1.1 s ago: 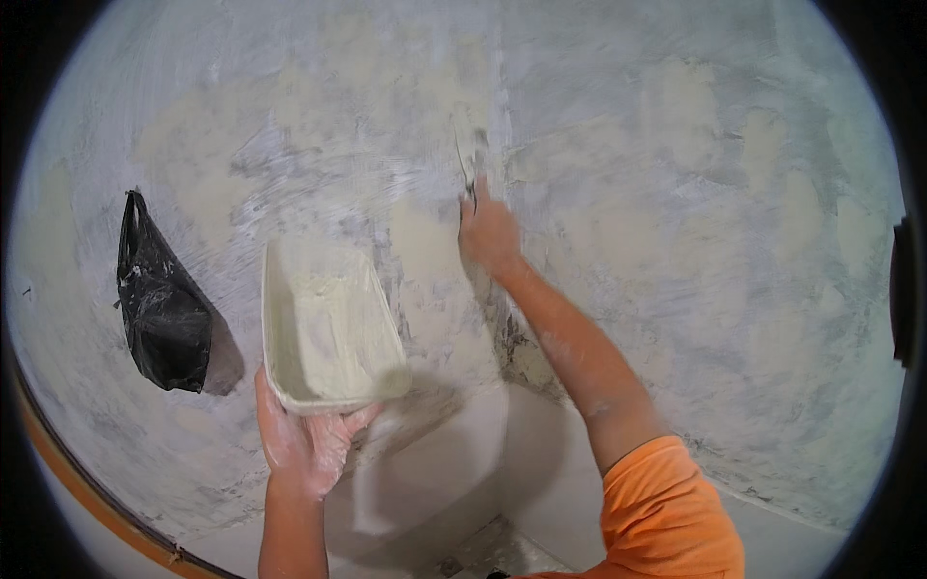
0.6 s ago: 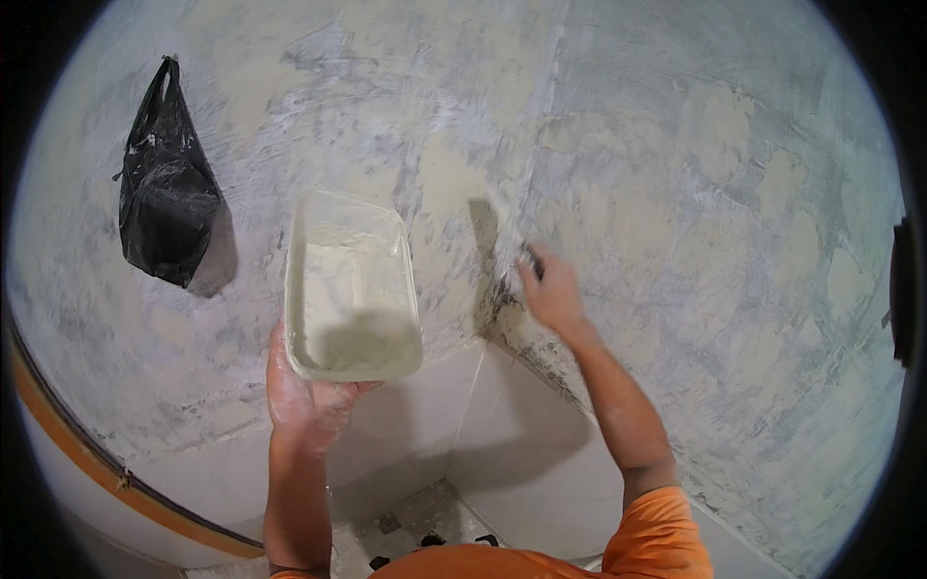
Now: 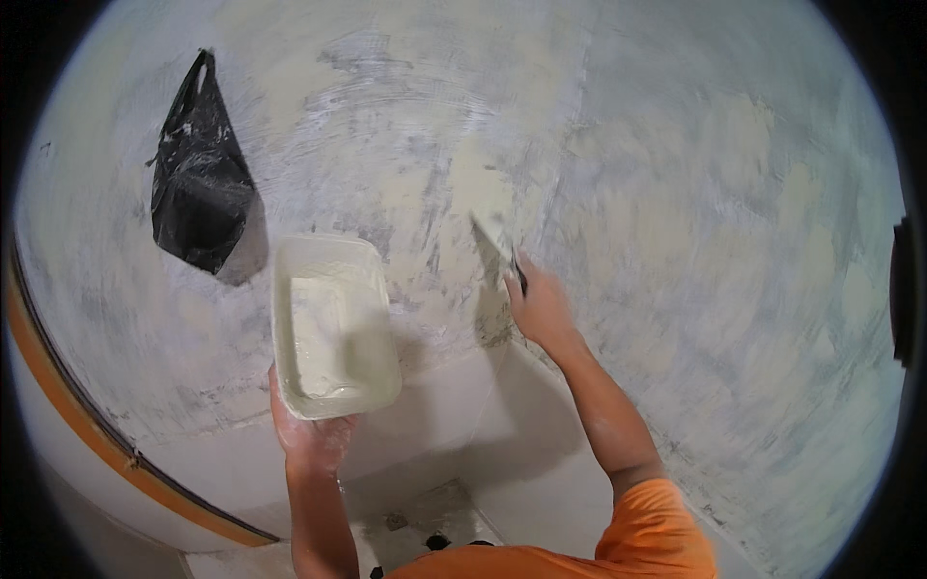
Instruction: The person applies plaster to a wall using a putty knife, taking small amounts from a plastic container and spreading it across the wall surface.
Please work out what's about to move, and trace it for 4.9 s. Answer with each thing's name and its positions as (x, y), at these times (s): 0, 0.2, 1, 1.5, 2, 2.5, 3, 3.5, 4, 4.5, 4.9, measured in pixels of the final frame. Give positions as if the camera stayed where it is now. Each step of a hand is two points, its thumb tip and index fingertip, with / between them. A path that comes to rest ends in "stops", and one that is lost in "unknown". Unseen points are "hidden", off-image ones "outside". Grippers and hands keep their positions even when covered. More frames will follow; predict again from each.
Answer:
white rectangular plastic plaster container: (335, 326) (321, 364) (232, 495) (226, 505) (247, 476) (272, 471) (326, 434) (333, 318) (273, 367) (280, 403) (261, 420)
putty knife with dark handle: (511, 258) (520, 293) (288, 508) (281, 523) (297, 511) (324, 499) (396, 427) (468, 199) (381, 294) (347, 239) (392, 332)
left hand: (319, 363)/(315, 336) (275, 395)/(295, 369) (201, 527)/(212, 498) (201, 537)/(209, 510) (219, 503)/(232, 478) (245, 499)/(258, 478) (288, 456)/(313, 436) (269, 357)/(314, 329) (228, 413)/(258, 378) (247, 435)/(268, 409) (234, 454)/(247, 426)
right hand: (510, 277)/(520, 251) (516, 319)/(517, 283) (315, 521)/(292, 496) (305, 526)/(282, 512) (328, 518)/(306, 501) (349, 501)/(332, 490) (414, 423)/(395, 437) (484, 241)/(473, 204) (400, 315)/(392, 286) (365, 283)/(364, 241) (400, 362)/(400, 333)

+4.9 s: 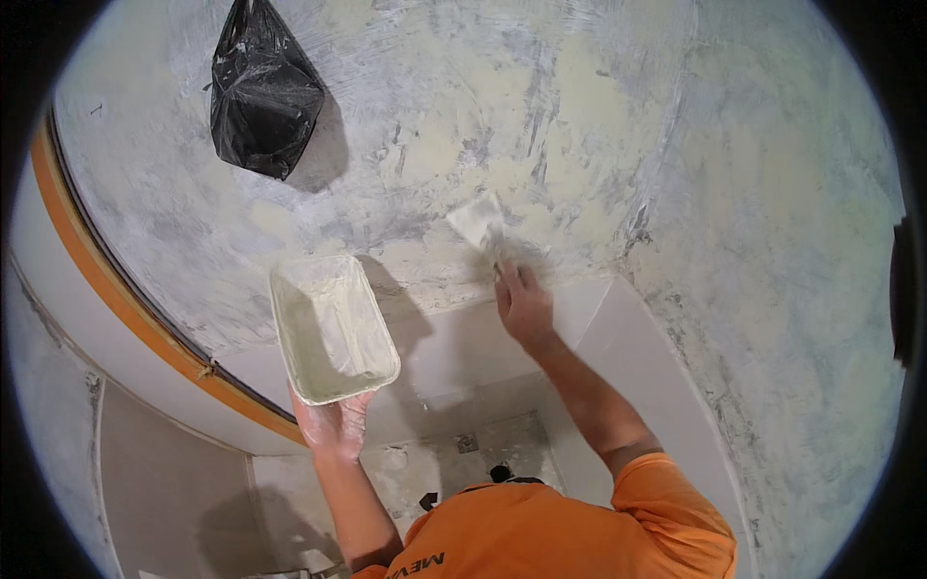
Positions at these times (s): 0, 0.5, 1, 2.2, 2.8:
white rectangular plastic plaster container: (333, 329) (343, 327) (349, 329) (357, 342) (367, 330)
putty knife with dark handle: (491, 246) (475, 280) (461, 146) (471, 269) (482, 333)
left hand: (297, 361)/(319, 334) (307, 360)/(327, 335) (312, 359)/(333, 332) (336, 373)/(345, 352) (328, 352)/(351, 330)
right hand: (498, 280)/(500, 247) (474, 316)/(482, 285) (458, 203)/(472, 156) (474, 310)/(483, 276) (481, 364)/(491, 330)

